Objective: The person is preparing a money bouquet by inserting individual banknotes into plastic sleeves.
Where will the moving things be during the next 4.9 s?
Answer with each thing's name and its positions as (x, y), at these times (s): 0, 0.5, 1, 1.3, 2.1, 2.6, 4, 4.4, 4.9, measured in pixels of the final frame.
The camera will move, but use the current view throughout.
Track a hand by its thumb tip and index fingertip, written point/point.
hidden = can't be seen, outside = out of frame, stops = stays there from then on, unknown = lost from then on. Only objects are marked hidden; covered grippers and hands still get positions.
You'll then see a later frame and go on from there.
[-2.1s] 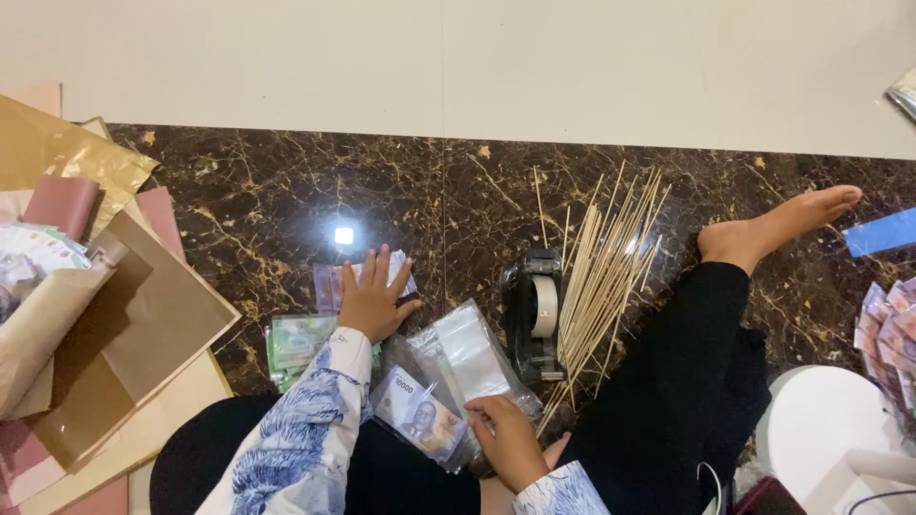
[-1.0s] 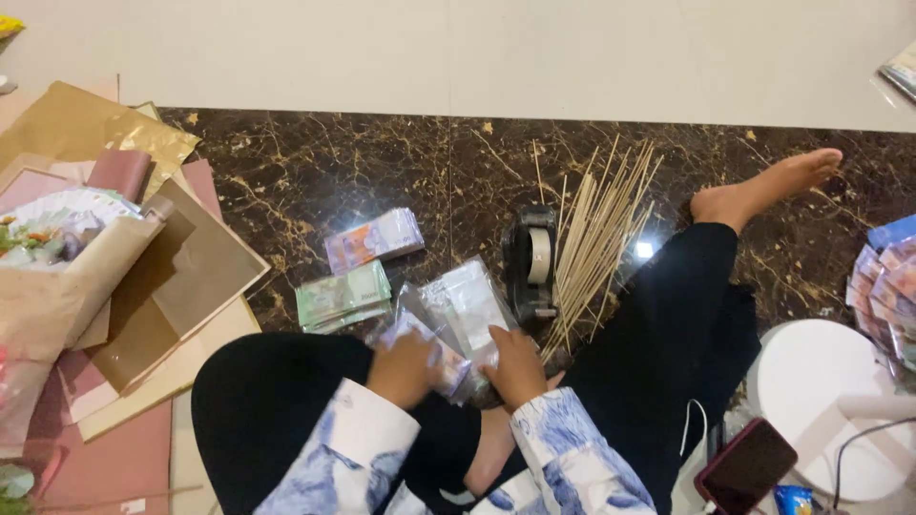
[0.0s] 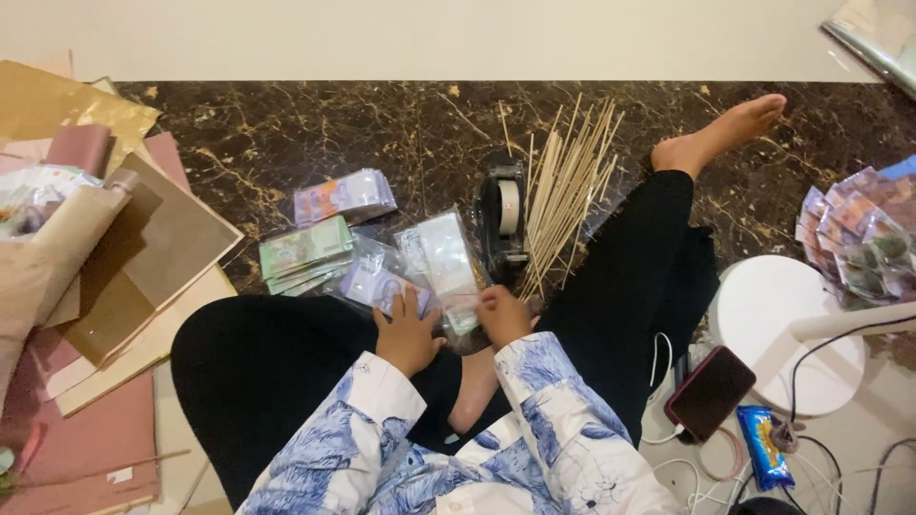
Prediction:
purple 10000 rupiah banknote: (386, 290) (386, 290) (386, 290) (386, 290) (386, 290) (393, 286) (400, 287) (489, 274) (463, 263)
clear plastic sleeve: (455, 279) (474, 289) (494, 300) (510, 308) hidden hidden hidden hidden (464, 300)
left hand: (445, 340)/(437, 312) (440, 330)/(437, 303) (446, 338)/(444, 315) (444, 341)/(445, 318) (413, 319)/(405, 314) (413, 316)/(410, 314) (418, 321)/(404, 284) (416, 320)/(401, 285) (438, 285)/(444, 277)
right hand: (476, 308)/(480, 300) (516, 295)/(507, 280) (515, 298)/(515, 298) (509, 281)/(507, 271) (492, 289)/(492, 276) (434, 307)/(449, 295) (441, 303)/(448, 298) (526, 273)/(530, 265) (504, 279)/(510, 270)

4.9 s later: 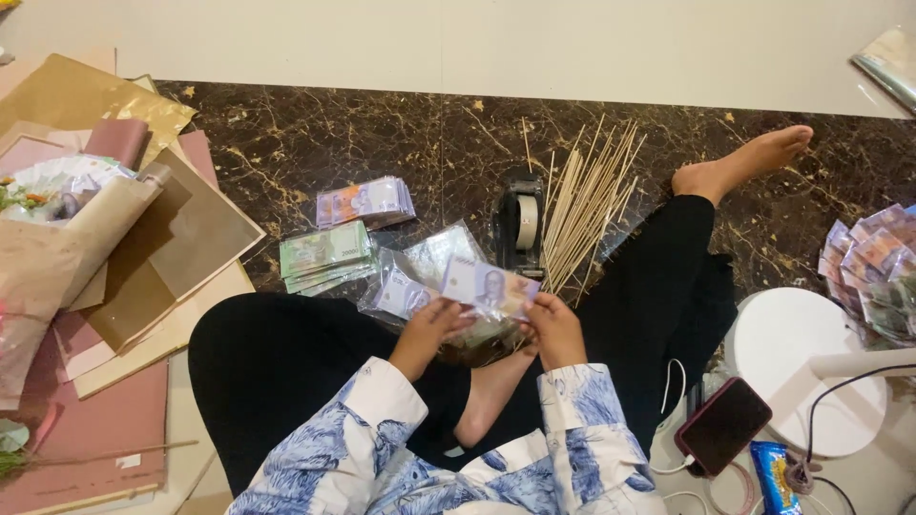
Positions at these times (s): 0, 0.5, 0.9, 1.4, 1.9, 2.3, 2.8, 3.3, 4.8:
purple 10000 rupiah banknote: (490, 288) (475, 297) (476, 296) (478, 290) (476, 281) (460, 312) (456, 314) (466, 315) (516, 288)
clear plastic sleeve: (484, 322) (475, 316) (476, 315) (476, 311) (485, 294) (461, 318) (457, 319) (458, 313) (404, 287)
left hand: (461, 306)/(466, 298) (438, 293)/(440, 292) (441, 298)/(438, 294) (435, 297)/(427, 290) (468, 321)/(459, 289) (420, 318)/(428, 305) (416, 310)/(418, 302) (402, 299)/(409, 290) (419, 304)/(406, 289)
right hand: (525, 305)/(531, 296) (519, 309)/(518, 296) (526, 309)/(524, 294) (515, 304)/(525, 290) (458, 337)/(451, 315) (493, 313)/(518, 279) (495, 321)/(499, 306) (516, 320)/(518, 312) (544, 296)/(564, 272)

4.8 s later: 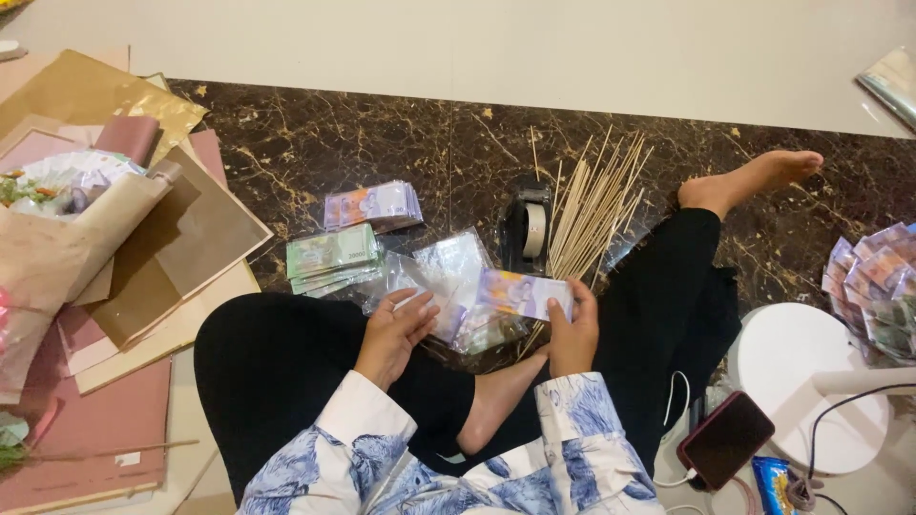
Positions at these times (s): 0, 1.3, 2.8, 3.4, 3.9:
purple 10000 rupiah banknote: (524, 295) (471, 289) (470, 295) (459, 308) (456, 312)
clear plastic sleeve: (411, 290) (434, 295) (401, 290) (404, 288) (412, 294)
left hand: (426, 308)/(413, 292) (441, 314)/(426, 287) (411, 297)/(406, 285) (419, 301)/(412, 287) (442, 308)/(433, 296)
right hand: (551, 303)/(571, 280) (475, 325)/(502, 285) (488, 320)/(494, 311) (481, 328)/(489, 315) (480, 329)/(487, 316)

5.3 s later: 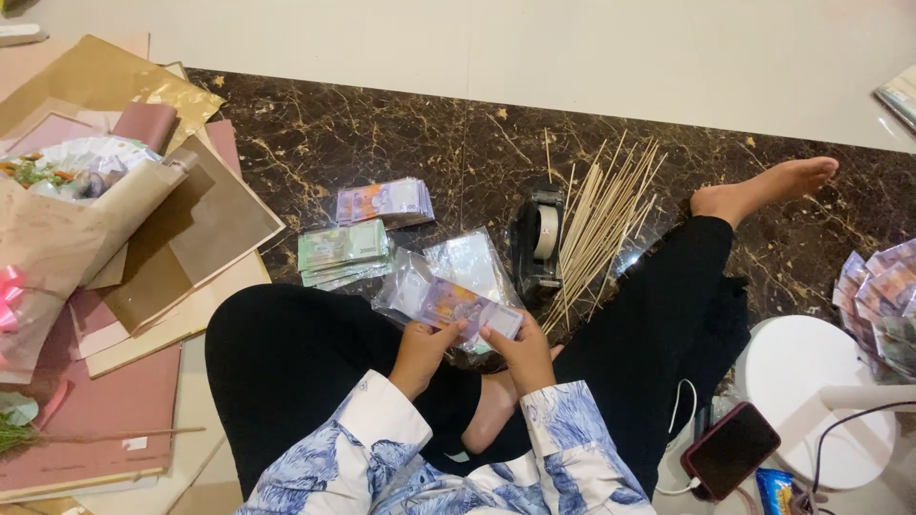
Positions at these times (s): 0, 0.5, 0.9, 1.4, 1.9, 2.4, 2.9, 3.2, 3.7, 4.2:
purple 10000 rupiah banknote: (469, 310) (466, 311) (459, 308) stops
left hand: (466, 318)/(459, 314) (460, 315)/(456, 309) (463, 313)/(456, 305) (459, 312)/(447, 299) (458, 317)/(447, 302) (455, 313)/(448, 301) (467, 310)/(460, 301) (461, 314)/(454, 303) (460, 312)/(451, 302) (457, 313)/(446, 297)
right hand: (479, 330)/(495, 313) (484, 329)/(499, 310) (483, 330)/(496, 311) (492, 324)/(503, 310) (503, 318)/(510, 308) (507, 318)/(504, 307) (486, 325)/(495, 313) (489, 326)/(496, 313) (501, 319)/(507, 310) (511, 314)/(502, 309)

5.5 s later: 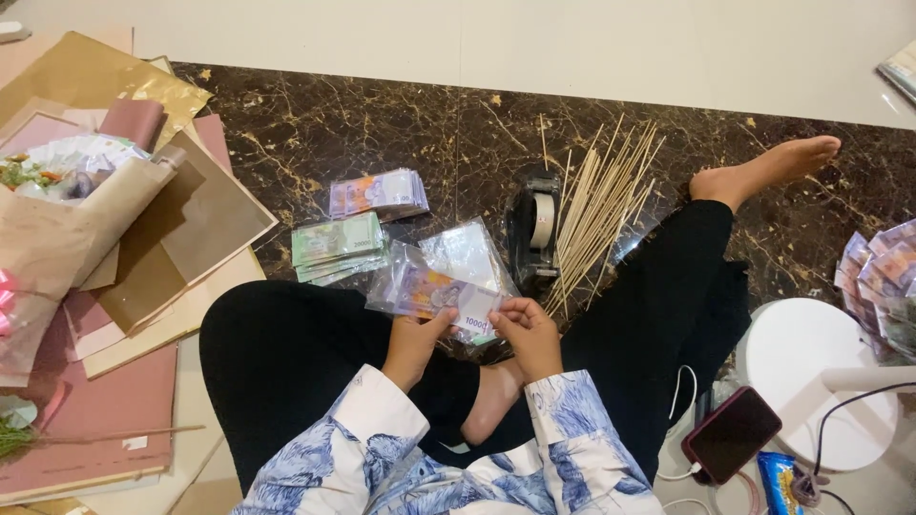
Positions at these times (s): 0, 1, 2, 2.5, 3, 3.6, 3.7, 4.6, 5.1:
purple 10000 rupiah banknote: (449, 300) (459, 306) (458, 309) (454, 307) (453, 306) (448, 305) (449, 305) (442, 302) (474, 291)
clear plastic sleeve: (428, 293) (440, 299) (444, 303) (443, 303) (443, 301) (444, 303) (444, 304) (442, 302) (474, 294)
left hand: (455, 308)/(445, 291) (473, 323)/(457, 294) (464, 315)/(452, 296) (466, 317)/(452, 297) (467, 318)/(453, 297) (467, 320)/(452, 297) (468, 319)/(452, 297) (461, 313)/(447, 296) (470, 323)/(470, 299)
right hand: (492, 316)/(503, 306) (488, 323)/(496, 298) (483, 324)/(494, 305) (480, 325)/(494, 301) (480, 326)/(495, 300) (480, 325)/(497, 303) (480, 325)/(497, 303) (491, 315)/(494, 304) (473, 322)/(477, 312)

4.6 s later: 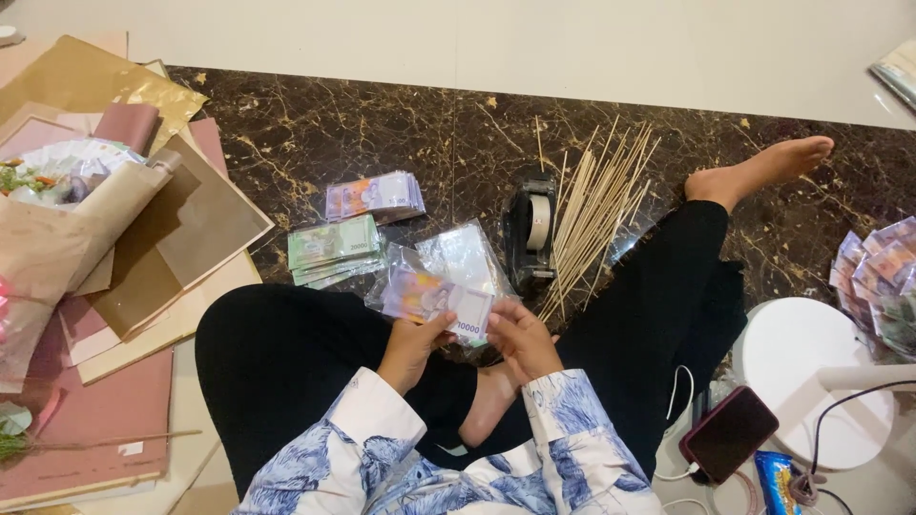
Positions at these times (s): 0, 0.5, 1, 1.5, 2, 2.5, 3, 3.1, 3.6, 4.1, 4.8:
purple 10000 rupiah banknote: (439, 303) (471, 292) (477, 304) (479, 300) (478, 299) (477, 302) (480, 303) (478, 304) (477, 304) (480, 305) (475, 324)
clear plastic sleeve: (439, 303) (471, 295) (473, 306) (474, 303) (475, 302) (477, 302) (480, 303) (478, 304) (477, 304) (480, 305) (475, 324)
small piece of clear tape: hidden hidden hidden hidden hidden (541, 272) (540, 266) (539, 266) (542, 274) (544, 277) (485, 304)
left hand: (459, 314)/(444, 297) (467, 323)/(467, 300) (447, 317)/(442, 301) (459, 321)/(456, 294) (465, 326)/(452, 290) (462, 324)/(447, 288) (462, 325)/(449, 291) (462, 325)/(450, 291) (459, 326)/(448, 291) (461, 326)/(450, 291) (469, 341)/(478, 309)
right hand: (488, 316)/(491, 305) (470, 322)/(474, 313) (471, 327)/(481, 313) (473, 325)/(485, 318) (477, 323)/(487, 317) (555, 277)/(556, 271) (540, 271)/(547, 270) (540, 274)/(545, 271) (541, 278)/(548, 282) (541, 284)/(544, 284) (485, 315)/(493, 288)

